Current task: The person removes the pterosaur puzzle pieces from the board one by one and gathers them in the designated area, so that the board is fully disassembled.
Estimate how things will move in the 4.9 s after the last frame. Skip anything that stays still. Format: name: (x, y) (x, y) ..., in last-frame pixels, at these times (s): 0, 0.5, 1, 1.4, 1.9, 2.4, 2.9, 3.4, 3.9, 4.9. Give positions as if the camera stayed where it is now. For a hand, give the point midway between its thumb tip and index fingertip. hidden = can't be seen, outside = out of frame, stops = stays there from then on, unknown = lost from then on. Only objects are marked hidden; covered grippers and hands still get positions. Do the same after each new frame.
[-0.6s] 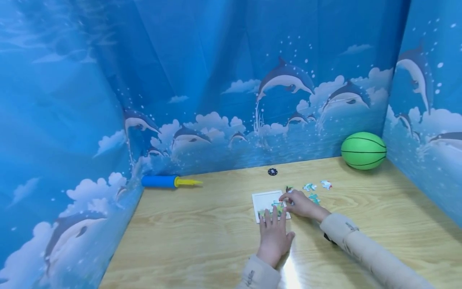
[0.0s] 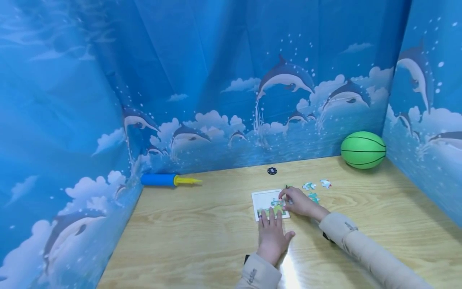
blue and orange puzzle piece: (277, 203) (277, 203) (298, 198) (316, 194) (328, 194) stops
right hand: (280, 204) (279, 202) (301, 198) (319, 194) (332, 191) (333, 191) (332, 193) (333, 193) (330, 191) (274, 205)

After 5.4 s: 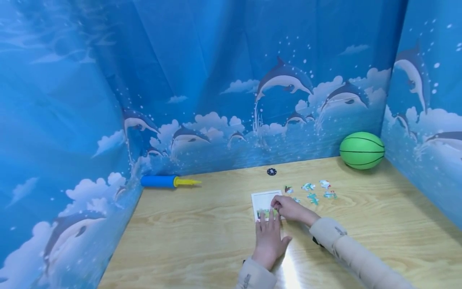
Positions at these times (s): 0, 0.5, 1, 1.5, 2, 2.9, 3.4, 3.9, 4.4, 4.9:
green corner puzzle piece with dark patch: (262, 213) (262, 213) (263, 213) (262, 212) (263, 210) (302, 205) (299, 218) stops
right hand: (273, 208) (268, 209) (264, 210) (265, 210) (263, 208) (303, 201) (297, 213) (295, 212) (292, 207) (277, 211)

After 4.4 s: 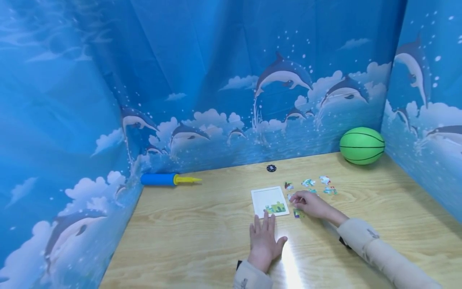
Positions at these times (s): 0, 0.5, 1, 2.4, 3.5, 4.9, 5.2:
light green edge puzzle piece: (271, 209) (271, 209) (272, 209) (275, 205) (300, 198) (318, 209) (318, 208)
right hand: (292, 203) (277, 208) (275, 211) (279, 204) (305, 200) (325, 207) (325, 207)

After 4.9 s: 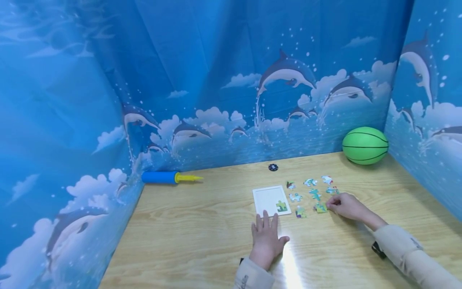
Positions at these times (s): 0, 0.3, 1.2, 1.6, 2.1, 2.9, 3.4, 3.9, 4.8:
green and yellow corner puzzle piece: (282, 206) (282, 206) (282, 206) (282, 206) (281, 206) (282, 206) (285, 205) (318, 204) (340, 204)
right hand: (327, 207) (328, 207) (327, 205) (315, 203) (283, 205) (282, 206) (285, 202) (316, 199) (339, 202)

